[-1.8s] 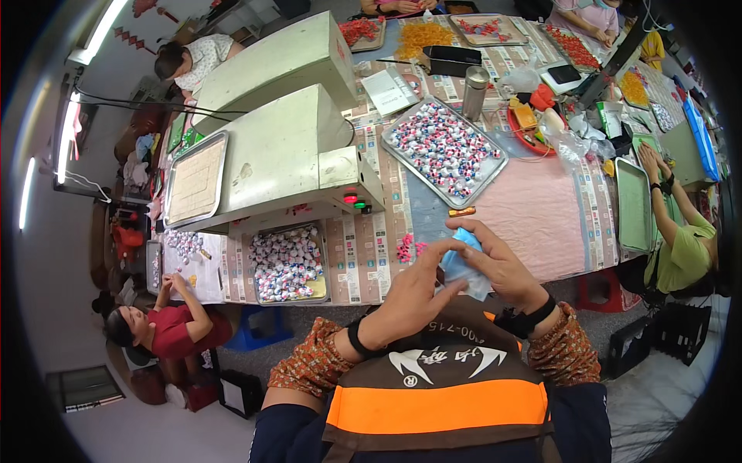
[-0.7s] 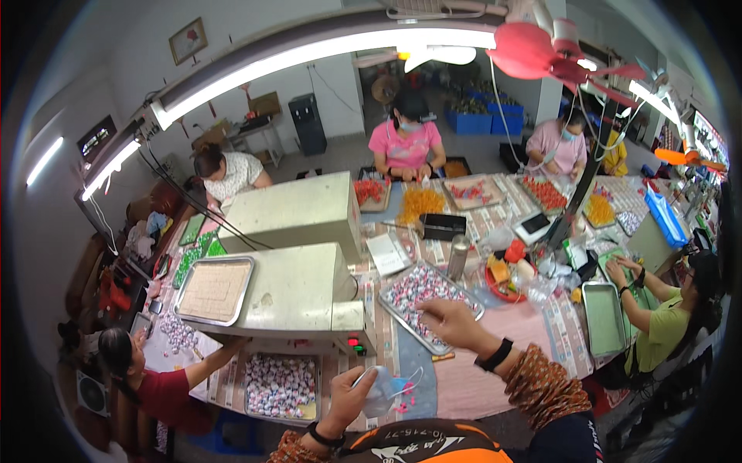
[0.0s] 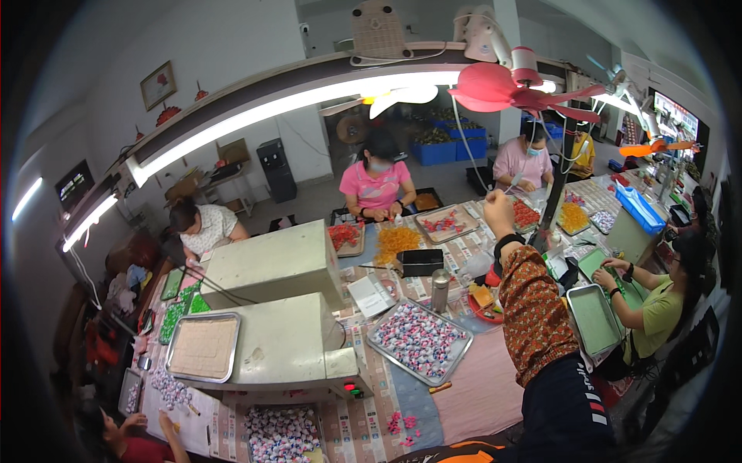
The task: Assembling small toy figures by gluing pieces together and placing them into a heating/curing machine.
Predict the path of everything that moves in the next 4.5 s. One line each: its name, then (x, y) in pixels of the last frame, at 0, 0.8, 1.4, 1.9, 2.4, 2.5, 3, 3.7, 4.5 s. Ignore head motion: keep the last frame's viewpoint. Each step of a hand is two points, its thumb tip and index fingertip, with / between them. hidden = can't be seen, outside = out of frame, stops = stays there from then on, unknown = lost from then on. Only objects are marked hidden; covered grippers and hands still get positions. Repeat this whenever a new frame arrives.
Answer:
white cord with inline switch: hidden hidden hidden (497, 179) (495, 182) (494, 182) (489, 180) (489, 180) (516, 180)
left hand: outside outside outside outside outside outside outside outside (380, 440)/(384, 441)
right hand: (489, 203)/(489, 199) (506, 193)/(505, 188) (517, 187)/(518, 185) (508, 181)/(505, 172) (508, 184)/(502, 178) (507, 184)/(502, 178) (502, 180)/(500, 175) (503, 180)/(502, 178) (578, 165)/(579, 158)

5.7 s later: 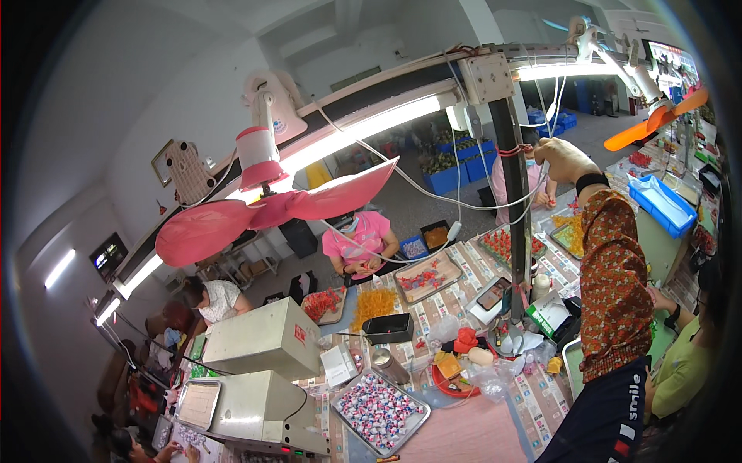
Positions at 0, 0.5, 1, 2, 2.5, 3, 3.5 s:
white cord with inline switch: (544, 168) (534, 165) (535, 156) (521, 146) hidden hidden hidden
right hand: (555, 166)/(540, 164) (550, 162)/(541, 151) (550, 154)/(545, 148) outside/(345, 449) outside outside unknown

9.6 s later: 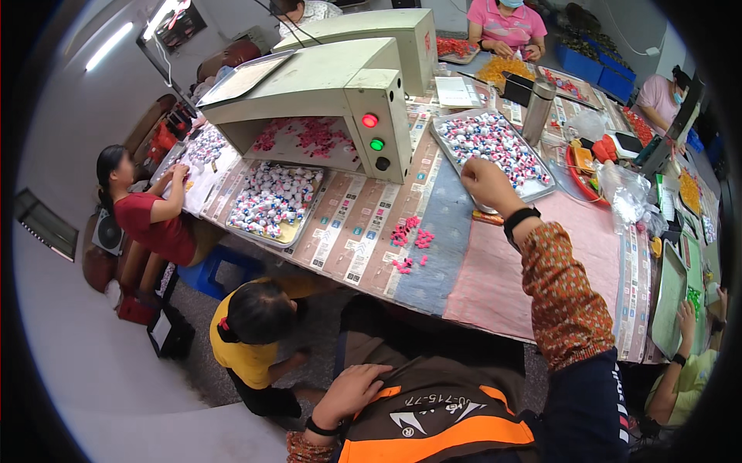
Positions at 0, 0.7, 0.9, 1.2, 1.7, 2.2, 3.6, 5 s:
white glue bottle: hidden hidden hidden hidden hidden (412, 343) (385, 352) (434, 334)
orange lighter: (487, 218) (487, 218) (487, 218) (487, 218) (487, 218) (487, 218) (489, 231) (462, 336)
left hand: (381, 383)/(389, 367) (356, 391)/(357, 376) (356, 384)/(356, 368) (352, 384)/(349, 369) (363, 370)/(364, 353) (410, 365)/(398, 318) (387, 374)/(388, 329) (435, 342)/(436, 330)
right hand: (465, 179)/(466, 178) (441, 114)/(433, 115) (461, 111)/(452, 105) (469, 110)/(461, 99) (485, 91)/(482, 91) (412, 357)/(403, 336) (505, 229)/(499, 221) (465, 315)/(457, 332)

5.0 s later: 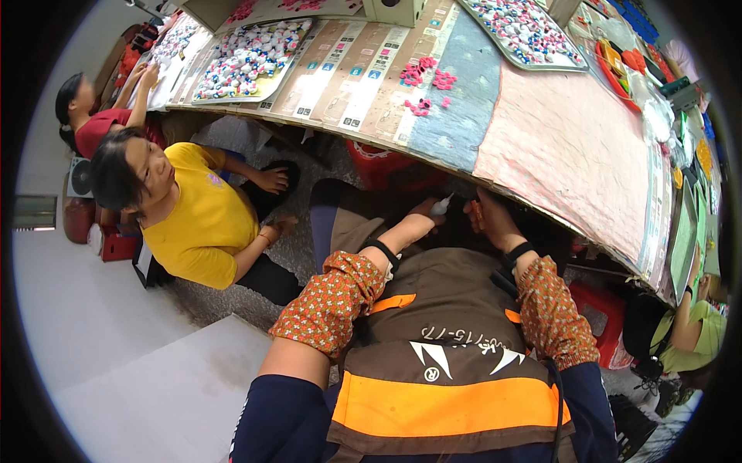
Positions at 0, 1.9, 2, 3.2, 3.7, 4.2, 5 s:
white glue bottle: (439, 208) (461, 211) (460, 211) (459, 207) (456, 210) (457, 208) (467, 196)
orange lighter: (474, 213) hidden hidden hidden hidden hidden (556, 115)
left hand: (441, 219)/(442, 205) (461, 224)/(457, 205) (460, 223)/(457, 205) (461, 217)/(458, 202) (461, 218)/(462, 199) (460, 212)/(457, 199) (467, 207)/(464, 195)
right hand: (478, 189)/(468, 208) (477, 206)/(481, 199) (476, 206)/(481, 198) (475, 216)/(472, 203) (472, 211)/(471, 198) (484, 197)/(482, 213) (547, 117)/(542, 99)

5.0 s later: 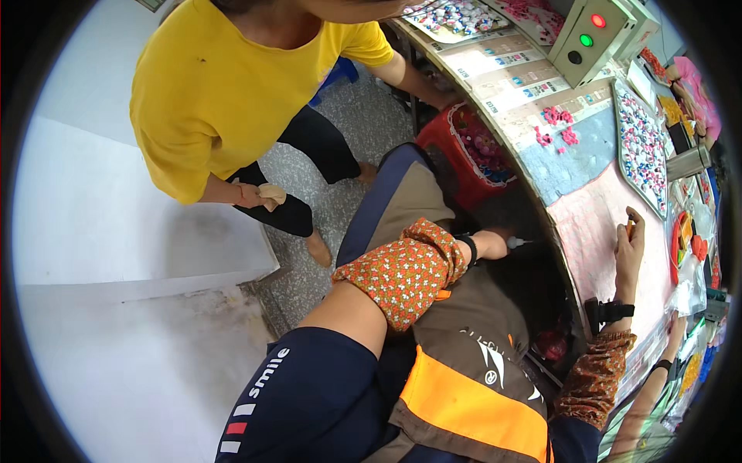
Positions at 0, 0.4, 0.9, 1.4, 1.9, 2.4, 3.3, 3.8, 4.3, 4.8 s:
white glue bottle: (514, 242) (507, 248) (499, 243) (489, 234) (490, 228) (486, 222) (538, 197) (580, 252) (649, 251) (651, 257)
orange lighter: (630, 230) (624, 236) (629, 255) (637, 252) (638, 250) (635, 245) stops
left hand: (509, 251)/(511, 239) (502, 256)/(506, 248) (497, 252)/(498, 242) (485, 246)/(488, 234) (484, 239)/(489, 225) (487, 231)/(489, 216) (542, 213)/(553, 189) (571, 267)/(602, 229) (475, 233)/(483, 228) (463, 243)/(469, 234)
right hand: (621, 227)/(626, 211) (624, 236)/(637, 222) (628, 250)/(632, 237) (630, 249)/(633, 239) (631, 247)/(634, 238) (630, 243)/(633, 233) (613, 248)/(625, 232) (573, 265)/(586, 245) (645, 251)/(655, 247) (644, 261)/(652, 260)

